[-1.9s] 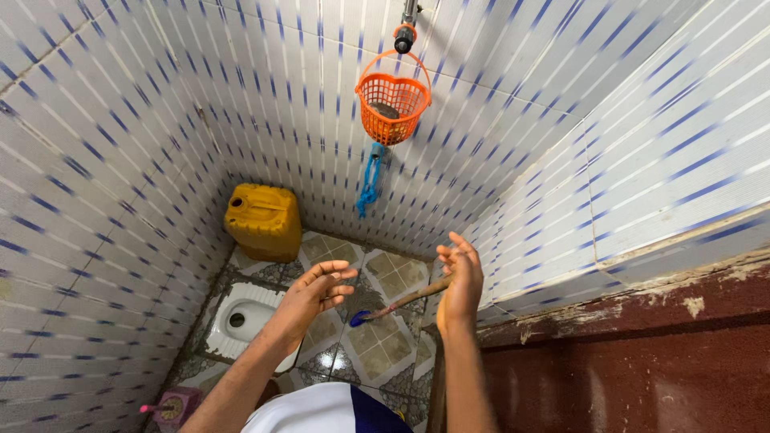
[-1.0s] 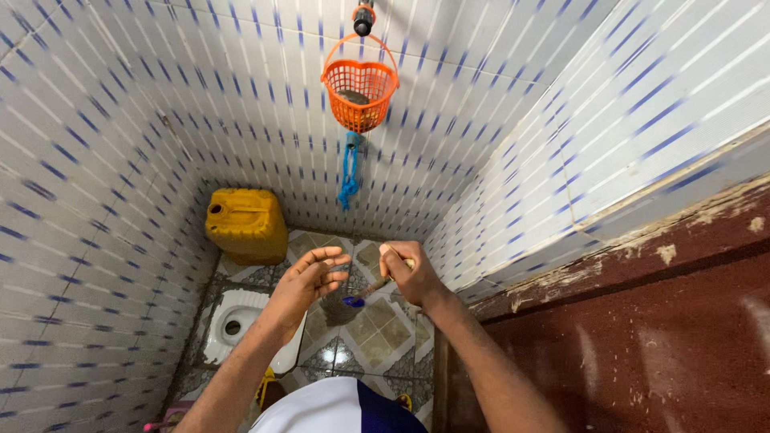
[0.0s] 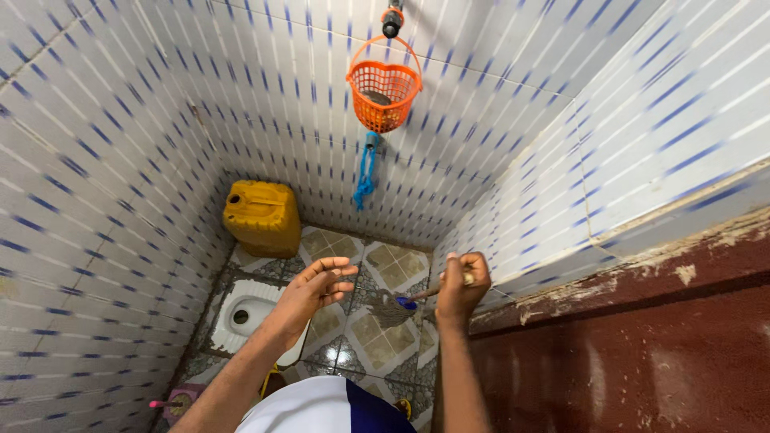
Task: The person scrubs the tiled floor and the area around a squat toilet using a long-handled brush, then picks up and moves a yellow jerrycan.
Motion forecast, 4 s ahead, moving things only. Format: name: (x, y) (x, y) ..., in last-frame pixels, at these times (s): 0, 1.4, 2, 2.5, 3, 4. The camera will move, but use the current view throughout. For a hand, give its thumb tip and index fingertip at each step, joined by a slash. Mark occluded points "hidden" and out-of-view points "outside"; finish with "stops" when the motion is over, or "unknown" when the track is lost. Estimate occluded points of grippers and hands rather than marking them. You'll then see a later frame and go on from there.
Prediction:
mop with wooden handle and blue head: (426, 293) (400, 290) (373, 298) (360, 300) (387, 305) (377, 308)
left hand: (334, 271)/(347, 262) (335, 279)/(349, 273) (330, 277)/(344, 269) (332, 274)/(346, 266) (340, 275)/(355, 268) (362, 279)/(374, 272)
right hand: (454, 257)/(456, 269) (439, 264)/(438, 264) (388, 282)/(391, 286) (359, 281)/(367, 292) (384, 280)/(391, 296) (390, 277)/(401, 294)

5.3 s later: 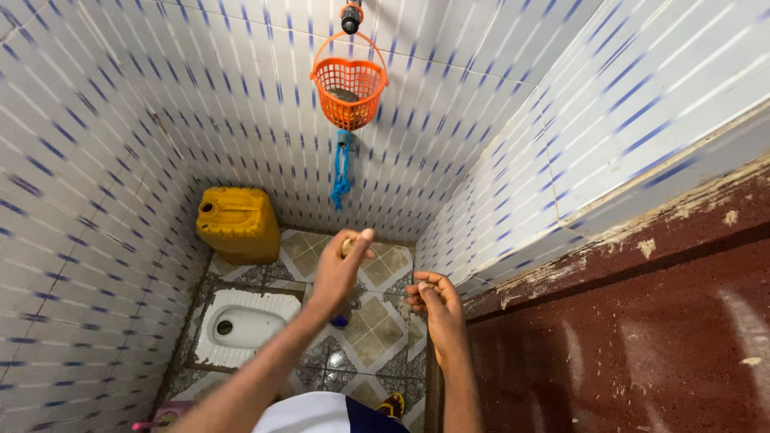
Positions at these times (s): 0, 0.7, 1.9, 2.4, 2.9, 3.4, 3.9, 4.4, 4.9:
mop with wooden handle and blue head: (346, 248) (334, 248) (351, 261) (363, 261) (386, 283) (358, 294) (403, 287) (450, 266) (428, 281)
left hand: (366, 238)/(364, 253) (349, 238)/(351, 249) (366, 242)/(366, 254) (383, 247)/(391, 244) (405, 301)/(419, 297) (321, 262)/(332, 251) (302, 262)/(315, 253) (322, 264)/(335, 255) (322, 268)/(334, 260)
right hand: (423, 285)/(414, 278) (423, 282)/(413, 275) (422, 285)/(411, 279) (420, 284)/(409, 278) (373, 305)/(379, 290) (363, 270)/(353, 270) (461, 238)/(453, 240) (545, 198)/(529, 228) (471, 245)/(463, 253)

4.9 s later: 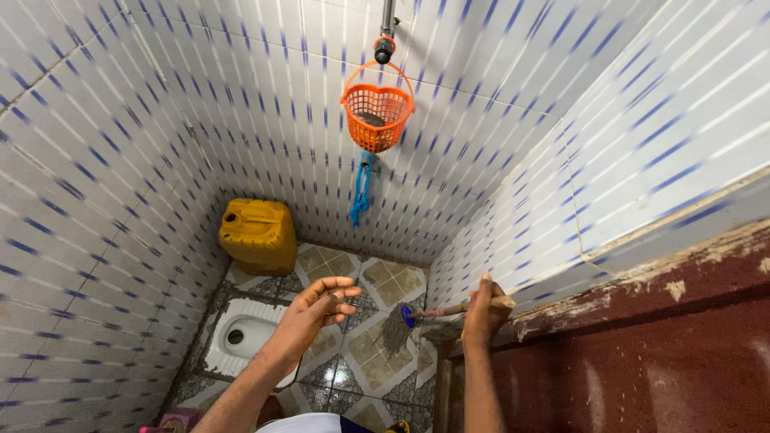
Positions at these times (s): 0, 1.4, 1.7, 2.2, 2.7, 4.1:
mop with wooden handle and blue head: (442, 312) (391, 301) (399, 306) (381, 310) (373, 307) (352, 263)
left hand: (338, 290)/(350, 283) (325, 283)/(339, 274) (323, 284)/(337, 276) (321, 287)/(335, 278) (319, 287)/(331, 279) (307, 286)/(321, 275)
right hand: (488, 279)/(480, 287) (423, 273)/(418, 284) (444, 272)/(440, 284) (415, 275)/(406, 282) (398, 267)/(392, 270) (374, 200)/(376, 230)

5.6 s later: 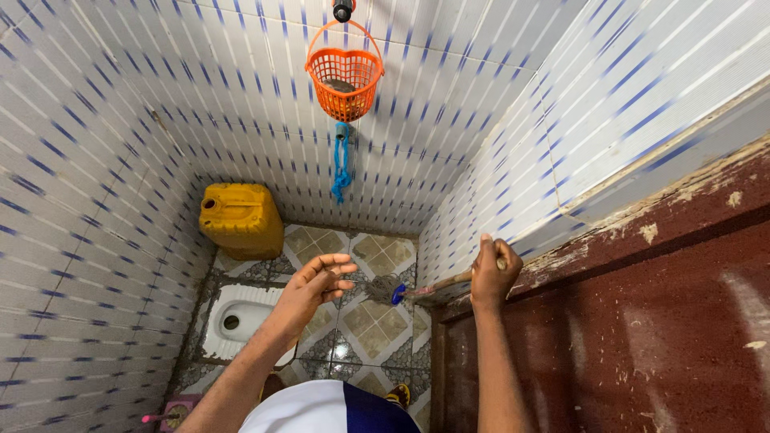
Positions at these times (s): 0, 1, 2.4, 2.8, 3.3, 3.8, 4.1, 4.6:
mop with wooden handle and blue head: (440, 285) (420, 299) (408, 283) (399, 291) (393, 289) (384, 288) (390, 294) (398, 295)
left hand: (335, 269)/(347, 260) (340, 272)/(355, 264) (338, 269)/(352, 260) (340, 267)/(352, 260) (334, 269)/(347, 260) (328, 270)/(341, 263) (327, 269)/(339, 261) (316, 271)/(330, 258)
right hand: (487, 238)/(486, 262) (448, 269)/(442, 275) (462, 248)/(455, 258) (442, 255)/(436, 268) (428, 250)/(416, 261) (408, 248)/(399, 252) (417, 256)/(412, 272) (431, 233)/(425, 253)

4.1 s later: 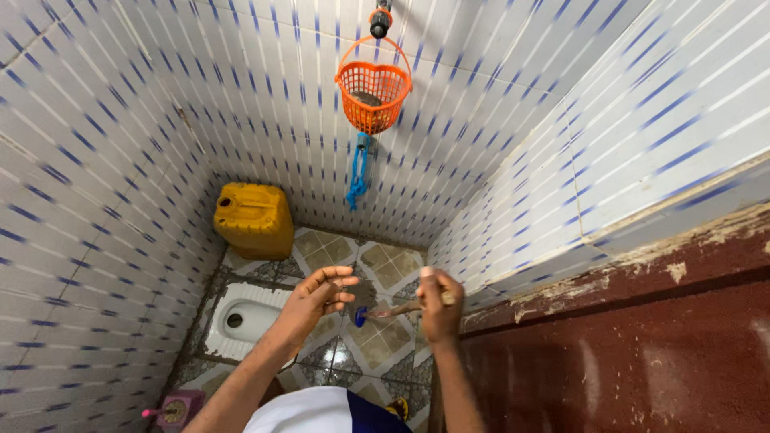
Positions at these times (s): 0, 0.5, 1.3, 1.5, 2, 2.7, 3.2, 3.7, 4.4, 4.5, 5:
mop with wooden handle and blue head: (398, 310) (407, 312) (437, 285) (437, 288) (449, 305) (446, 345) (414, 362) (343, 333) (407, 308) (420, 304) (420, 301)
left hand: (337, 281)/(350, 273) (326, 281)/(341, 270) (323, 297)/(338, 288) (328, 301)/(343, 292) (360, 309)/(374, 301) (356, 322)/(368, 312) (324, 313)/(337, 301) (284, 312)/(299, 300) (303, 309)/(318, 297) stops
right hand: (428, 274)/(421, 289) (445, 252)/(437, 272) (458, 235)/(453, 257) (463, 236)/(461, 261) (474, 269)/(470, 294) (482, 316)/(478, 337) (475, 336)/(485, 362) (401, 292)/(407, 312) (501, 251)/(497, 292) (507, 250)/(507, 294) (463, 257)/(460, 283)

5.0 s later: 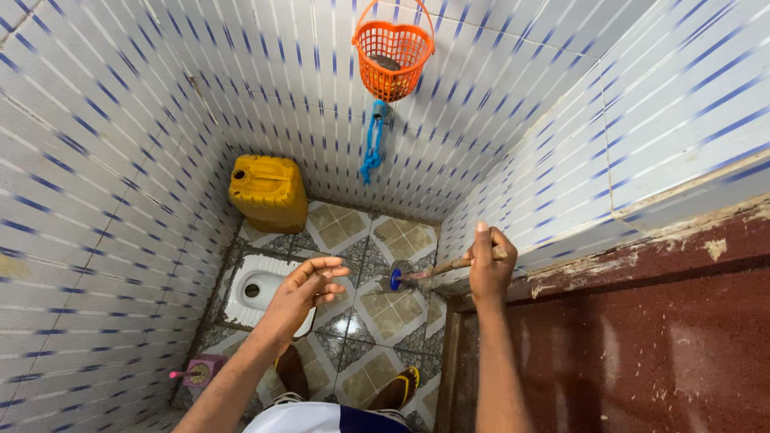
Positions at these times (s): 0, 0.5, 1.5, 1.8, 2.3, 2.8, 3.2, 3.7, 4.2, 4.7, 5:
mop with wooden handle and blue head: (438, 269) (440, 274) (440, 270) (447, 263) (435, 264) (434, 258) (432, 258) (426, 257) (414, 256) (399, 253) (406, 253)
left hand: (324, 272)/(339, 263) (342, 264)/(354, 253) (346, 251)/(359, 240) (352, 241)/(364, 231) (350, 243)/(364, 233) (349, 244)/(362, 234) (356, 246)/(369, 236) (348, 247)/(364, 236) (346, 248)/(359, 237) (343, 247)/(357, 238) (339, 246)/(352, 236)
right hand: (484, 225)/(481, 252) (496, 244)/(492, 264) (497, 240)/(498, 256) (532, 220)/(512, 228) (518, 225)/(487, 229) (493, 218)/(488, 208) (499, 221)/(487, 226) (493, 223)/(486, 235) (485, 226)/(474, 243) (458, 218)/(445, 240) (489, 217)/(472, 232)

